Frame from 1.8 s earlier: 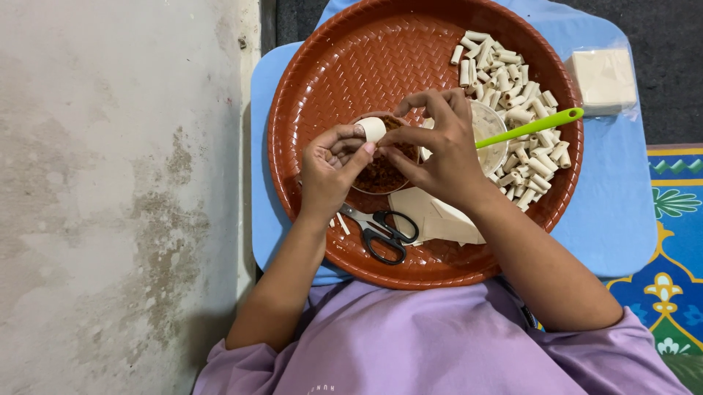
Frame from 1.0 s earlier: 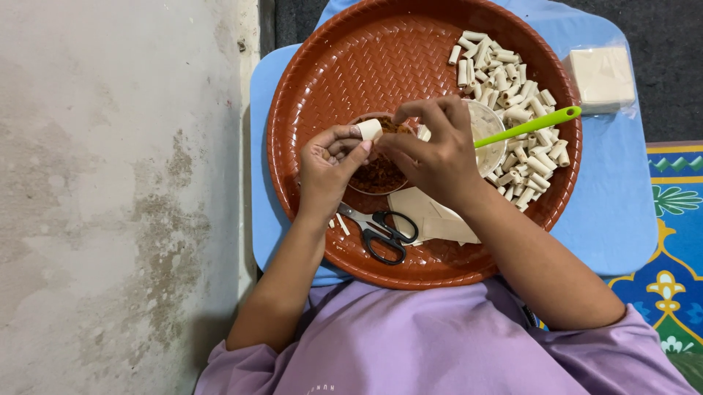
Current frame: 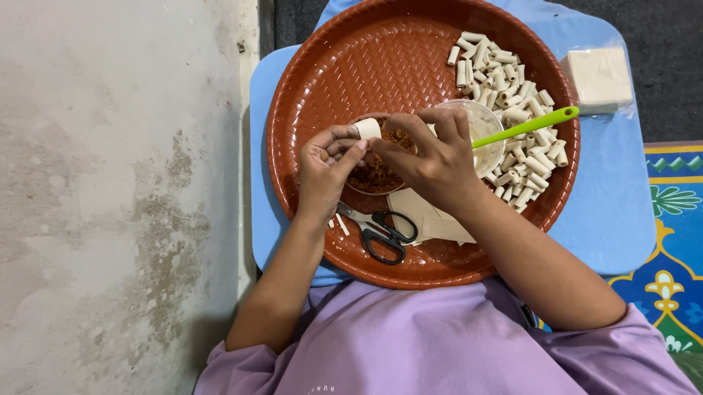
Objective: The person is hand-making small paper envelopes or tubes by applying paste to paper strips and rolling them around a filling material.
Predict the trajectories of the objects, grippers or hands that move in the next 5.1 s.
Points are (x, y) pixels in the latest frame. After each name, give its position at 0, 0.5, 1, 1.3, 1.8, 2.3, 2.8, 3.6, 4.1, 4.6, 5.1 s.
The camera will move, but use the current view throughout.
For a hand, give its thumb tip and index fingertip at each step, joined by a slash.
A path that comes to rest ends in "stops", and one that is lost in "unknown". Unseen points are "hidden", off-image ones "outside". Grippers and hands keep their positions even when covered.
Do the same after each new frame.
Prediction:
cream wrapper strip: (368, 129) (368, 124) (370, 128) (371, 130) (368, 131) (371, 133) (371, 128) (372, 128) (374, 125) (377, 129) (385, 137)
left hand: (363, 143)/(360, 133) (368, 143)/(358, 125) (368, 141)/(360, 131) (364, 139)/(358, 129) (357, 138)/(346, 130) (370, 143)/(355, 131) (361, 140)/(352, 126) (364, 140)/(349, 125) (367, 141)/(348, 118) (365, 143)/(338, 116) (379, 150)/(330, 113)
right hand: (383, 132)/(387, 144) (381, 132)/(386, 139) (382, 134)/(386, 140) (386, 133)/(386, 143) (381, 135)/(385, 146) (384, 136)/(388, 141) (382, 136)/(386, 148) (380, 135)/(389, 148) (383, 133)/(388, 145) (369, 146)/(373, 135) (378, 146)/(376, 141)

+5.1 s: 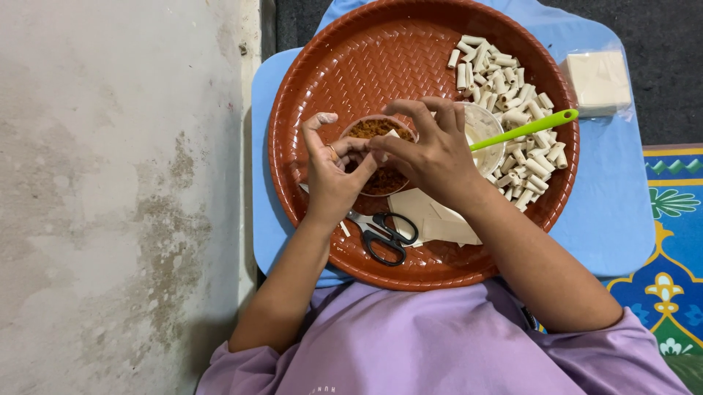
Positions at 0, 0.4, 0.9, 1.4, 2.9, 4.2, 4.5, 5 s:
cream wrapper strip: (388, 138) (376, 146) (368, 132) (374, 130) (424, 130) (424, 138) stops
green silicone spatula: (511, 134) (511, 134) (511, 134) (511, 134) (496, 141) (513, 177) (513, 176) (523, 174)
left hand: (382, 151)/(333, 114) (373, 148)/(327, 114) (364, 143)/(326, 115) (371, 147)/(327, 111) (417, 142)/(386, 101) (421, 147)/(397, 107) stops
right hand: (380, 147)/(379, 143) (372, 155)/(375, 135) (378, 139)/(382, 143) (384, 134)/(386, 138) (523, 122)/(557, 91) (528, 180)/(526, 178) (529, 183)/(531, 176) (539, 178)/(536, 171)

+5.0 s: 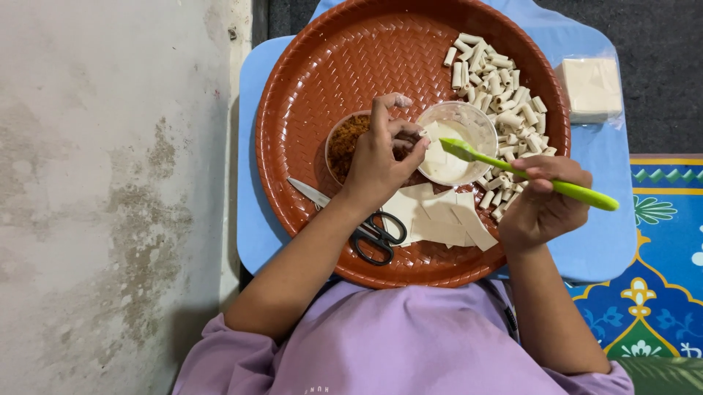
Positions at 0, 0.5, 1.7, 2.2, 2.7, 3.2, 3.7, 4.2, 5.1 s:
green silicone spatula: (527, 174) (533, 168) (525, 171) (533, 173) (522, 170) (527, 174) (536, 170) (531, 156) (505, 138)
right hand: (546, 179)/(541, 172) (554, 180)/(554, 169) (545, 186)/(550, 177) (553, 188)/(558, 178) (538, 180)/(545, 174) (545, 179)/(547, 172) (559, 183)/(559, 172) (546, 150)/(544, 150) (531, 125)/(642, 125)

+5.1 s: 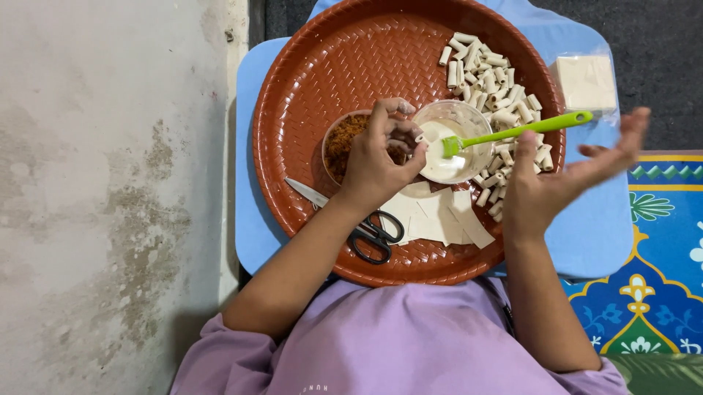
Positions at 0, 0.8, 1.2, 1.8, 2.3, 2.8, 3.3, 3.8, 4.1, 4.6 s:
cream wrapper strip: (425, 138) (441, 146) (441, 144) (441, 144) (442, 144) (438, 141) (439, 142) (442, 149) stops
left hand: (422, 147)/(407, 111) (434, 148)/(411, 114) (435, 148)/(409, 109) (434, 148)/(411, 112) (439, 154)/(410, 109) (438, 148)/(410, 111) (437, 149)/(410, 110) (436, 149)/(409, 110) (437, 152)/(418, 109) (439, 155)/(419, 112)
right hand: (528, 123)/(638, 122) (450, 146)/(451, 157) (452, 144)/(452, 152) (453, 142)/(452, 157) (453, 142)/(455, 148) (448, 144)/(447, 146) (452, 144)/(449, 145) (451, 151)/(453, 136) (447, 149)/(452, 147) (445, 148)/(456, 150)

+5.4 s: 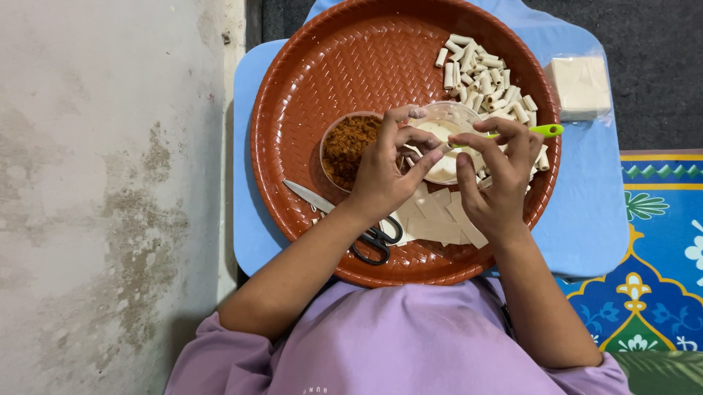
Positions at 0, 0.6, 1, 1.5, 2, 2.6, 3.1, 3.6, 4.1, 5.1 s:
cream wrapper strip: (445, 148) (443, 148) (442, 150) (445, 151) (571, 135) hidden hidden hidden hidden hidden
cream wrapper strip: hidden hidden hidden hidden hidden (449, 239) (362, 130) (355, 129) (355, 124) (362, 127)
left hand: (437, 151)/(420, 115) (441, 153)/(427, 119) (439, 152)/(427, 118) (440, 153)/(438, 125) (434, 241)/(434, 220) (433, 241)/(438, 228) (357, 141)/(356, 121) (351, 138)/(343, 127) (352, 141)/(339, 125) (362, 145)/(354, 128)
right hand: (456, 150)/(451, 138) (448, 149)/(448, 140) (449, 150)/(448, 145) (452, 151)/(458, 150) (567, 143)/(583, 147) (574, 158)/(596, 138) (430, 130)/(425, 124) (399, 119)/(404, 122) (403, 129)/(403, 122) (382, 144)/(383, 148)

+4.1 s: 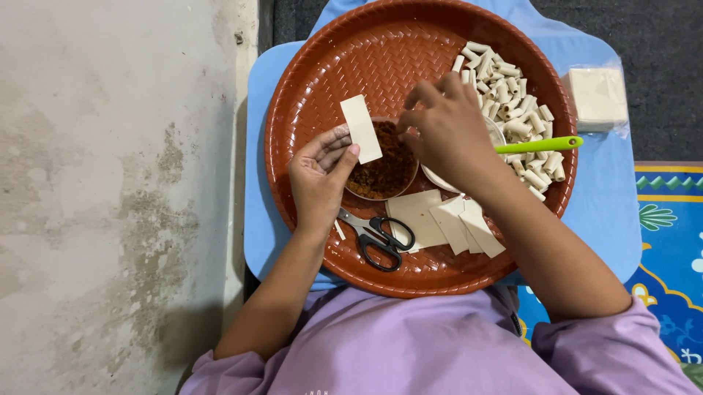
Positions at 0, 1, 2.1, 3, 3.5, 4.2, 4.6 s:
cream wrapper strip: (361, 128) (369, 131) (373, 133) stops
left hand: (359, 145)/(346, 130) (368, 149)/(361, 132) (374, 153)/(358, 128) (374, 152)/(357, 126) (377, 157)/(363, 132) (372, 155)/(358, 128) (374, 154)/(360, 127)
right hand: (408, 134)/(409, 128) (388, 148)/(389, 152) (389, 154)/(391, 147) (393, 149)/(397, 145) (394, 148)/(387, 149) (395, 150)/(396, 146) (394, 150)/(394, 144)

